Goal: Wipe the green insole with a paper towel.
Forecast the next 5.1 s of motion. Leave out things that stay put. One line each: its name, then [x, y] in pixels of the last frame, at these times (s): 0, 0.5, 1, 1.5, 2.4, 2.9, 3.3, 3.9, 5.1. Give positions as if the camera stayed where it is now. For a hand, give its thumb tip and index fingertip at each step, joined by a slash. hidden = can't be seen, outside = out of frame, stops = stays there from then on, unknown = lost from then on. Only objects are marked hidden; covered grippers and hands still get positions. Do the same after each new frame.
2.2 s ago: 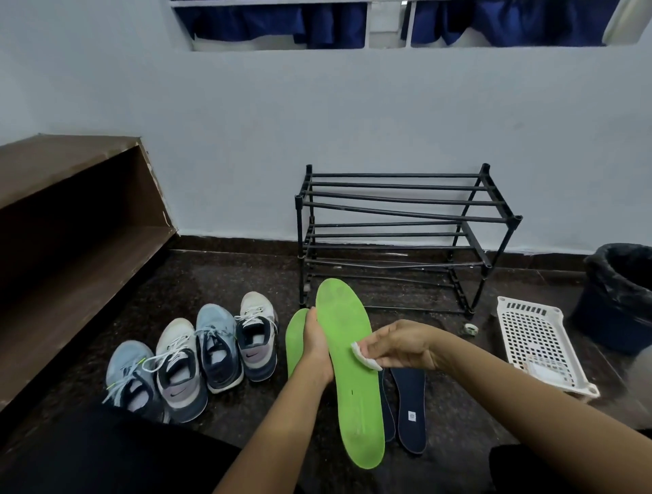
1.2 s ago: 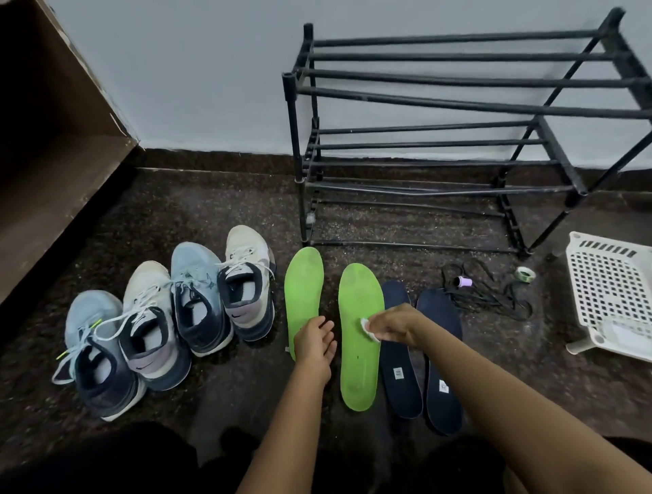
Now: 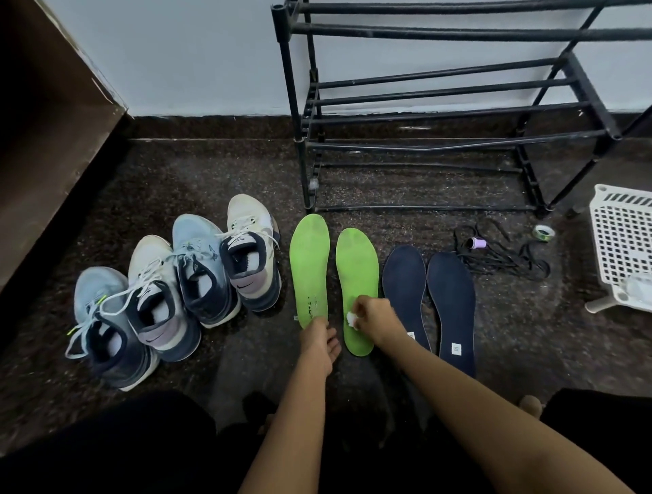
green insole with printed heel: [310, 271] [310, 271] [310, 271] [310, 271] [310, 272] [312, 272] [297, 270] [308, 198] outside
crumpled white paper towel: [352, 320] [371, 363] [389, 344] [370, 362] [358, 334] [378, 333] [372, 313] [356, 235] [300, 113]
left hand: [327, 322]/[333, 323] [331, 329]/[335, 337] [337, 328]/[346, 326] [320, 358]/[323, 363] [311, 326]/[306, 323] [316, 323]/[313, 318] [295, 314]/[298, 310] [311, 272]/[311, 263] outside
right hand: [353, 318]/[354, 314] [370, 354]/[370, 358] [399, 340]/[392, 339] [375, 354]/[373, 360] [368, 334]/[356, 330] [380, 329]/[372, 327] [377, 313]/[368, 307] [356, 257]/[354, 247] [325, 131]/[297, 131]

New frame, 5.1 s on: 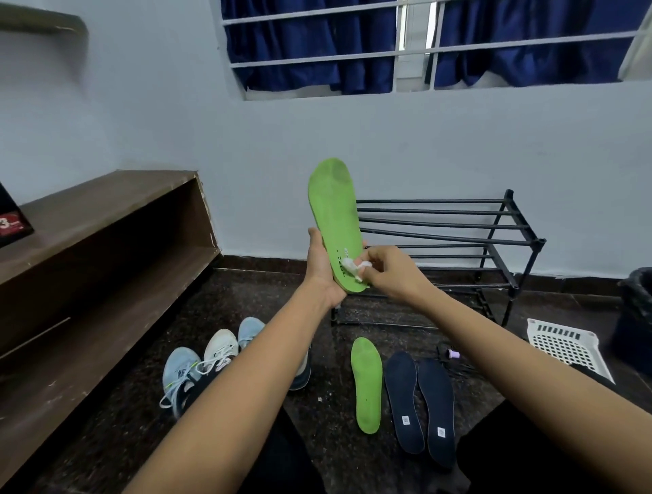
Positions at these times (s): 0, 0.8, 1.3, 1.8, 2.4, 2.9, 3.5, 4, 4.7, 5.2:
green insole with printed heel: [337, 224] [341, 213] [338, 218] [341, 216] [368, 215] [392, 233] [369, 224] [375, 227] [398, 238] [371, 232]
crumpled white paper towel: [354, 267] [345, 266] [337, 274] [346, 281] [363, 266] [378, 268] [368, 281] [364, 278] [380, 260] [376, 297]
left hand: [313, 226]/[365, 238] [320, 218]/[368, 232] [318, 223]/[362, 237] [320, 221]/[367, 234] [348, 220]/[392, 236] [367, 235]/[409, 248] [348, 227]/[394, 243] [354, 230]/[395, 247] [374, 243]/[411, 256] [352, 233]/[393, 250]
right hand: [358, 270]/[353, 270] [355, 265]/[345, 261] [340, 278]/[339, 274] [352, 283]/[344, 278] [366, 270]/[362, 266] [382, 270]/[380, 267] [373, 285]/[368, 282] [368, 284]/[364, 278] [383, 264]/[380, 259] [395, 304]/[382, 302]

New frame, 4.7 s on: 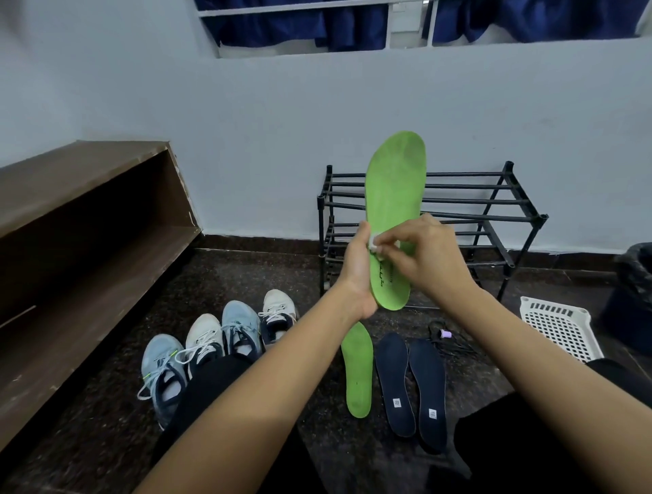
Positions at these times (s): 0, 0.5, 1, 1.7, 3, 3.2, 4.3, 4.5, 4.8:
green insole with printed heel: [393, 217] [363, 210] [374, 209] [390, 221] [362, 214] [374, 216] [376, 219] [367, 213] [372, 217]
crumpled white paper towel: [373, 243] [368, 285] [371, 270] [371, 253] [359, 289] [361, 289] [375, 291] [366, 294] [380, 286]
left hand: [366, 223]/[408, 237] [340, 212]/[387, 231] [351, 211]/[397, 232] [365, 224]/[407, 246] [331, 215]/[382, 233] [341, 219]/[392, 239] stops
right hand: [376, 248]/[373, 242] [389, 293]/[375, 291] [379, 274]/[371, 271] [374, 256]/[370, 250] [365, 290]/[358, 286] [367, 288]/[358, 287] [397, 291]/[379, 297] [385, 291]/[367, 293] [397, 292]/[381, 292]

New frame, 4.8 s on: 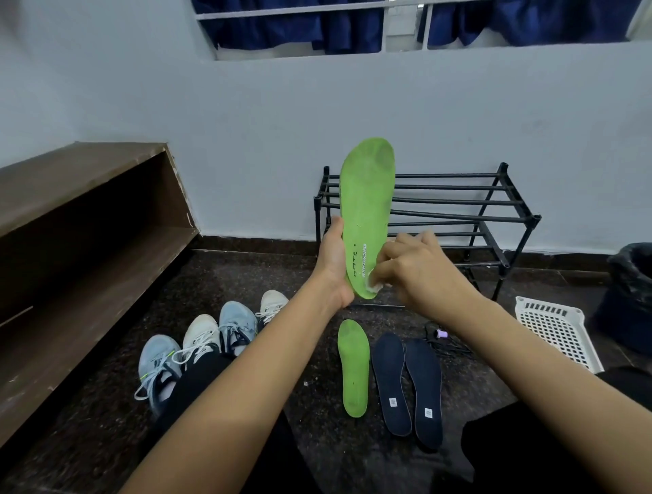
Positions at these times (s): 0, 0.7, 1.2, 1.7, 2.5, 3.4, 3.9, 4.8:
green insole with printed heel: [366, 217] [363, 212] [365, 207] [363, 202] [358, 202] [364, 202] [370, 204] [375, 207]
crumpled white paper towel: [374, 285] [357, 297] [356, 295] [360, 291] [364, 283] [365, 279] [377, 272] [379, 271]
left hand: [339, 216]/[385, 239] [330, 213]/[379, 234] [329, 211]/[379, 229] [330, 209]/[380, 227] [327, 209]/[380, 226] [338, 210]/[391, 227] stops
right hand: [391, 290]/[375, 291] [365, 293]/[348, 292] [365, 291]/[350, 289] [372, 289]/[354, 287] [364, 279]/[358, 278] [377, 274]/[362, 273] [383, 272]/[381, 269] [377, 272]/[385, 270]

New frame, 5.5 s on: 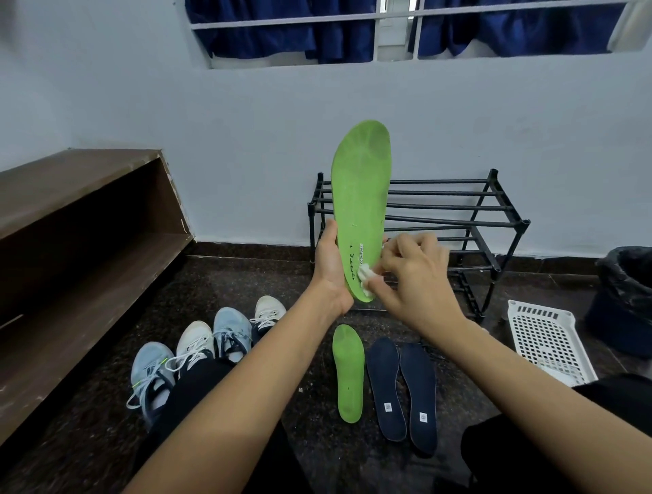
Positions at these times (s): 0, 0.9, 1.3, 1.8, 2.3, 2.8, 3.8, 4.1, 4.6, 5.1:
green insole with printed heel: [361, 210] [353, 210] [355, 209] [349, 217] [343, 220] [362, 234] [346, 221] [349, 228] [370, 239] [379, 236]
crumpled white paper towel: [366, 276] [356, 286] [357, 278] [348, 284] [350, 298] [364, 277] [343, 297] [353, 282] [365, 283] [378, 264]
left hand: [332, 216]/[383, 234] [325, 217]/[375, 233] [326, 218]/[376, 234] [320, 223]/[370, 241] [320, 223]/[365, 239] [338, 233]/[385, 250] [321, 224]/[367, 243] [323, 226]/[371, 246] [346, 235]/[388, 255] [352, 235]/[395, 251]
right hand: [365, 278]/[379, 277] [353, 286]/[369, 282] [357, 277]/[357, 272] [360, 281]/[353, 276] [349, 294]/[353, 292] [362, 270]/[364, 268] [341, 290]/[339, 283] [359, 275]/[363, 275] [367, 277]/[369, 275] [385, 255]/[386, 254]

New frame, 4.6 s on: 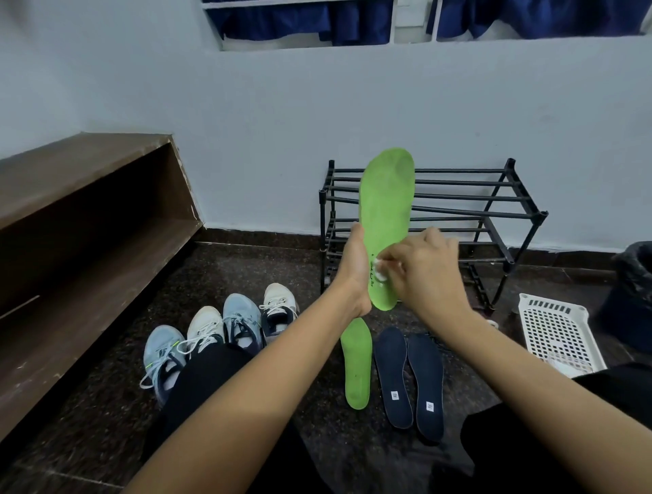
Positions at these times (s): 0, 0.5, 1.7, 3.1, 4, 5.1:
green insole with printed heel: [385, 226] [395, 223] [405, 216] [383, 235] [392, 231] [400, 261]
crumpled white paper towel: [379, 271] [393, 252] [402, 233] [370, 270] [379, 265] [385, 256]
left hand: [361, 222]/[403, 244] [367, 222]/[410, 240] [372, 216]/[411, 232] [359, 224]/[400, 246] [374, 224]/[409, 240] [373, 233]/[420, 255]
right hand: [382, 265]/[384, 263] [400, 243]/[402, 242] [406, 221]/[408, 222] [371, 264]/[373, 259] [379, 255]/[378, 251] [385, 244]/[385, 243]

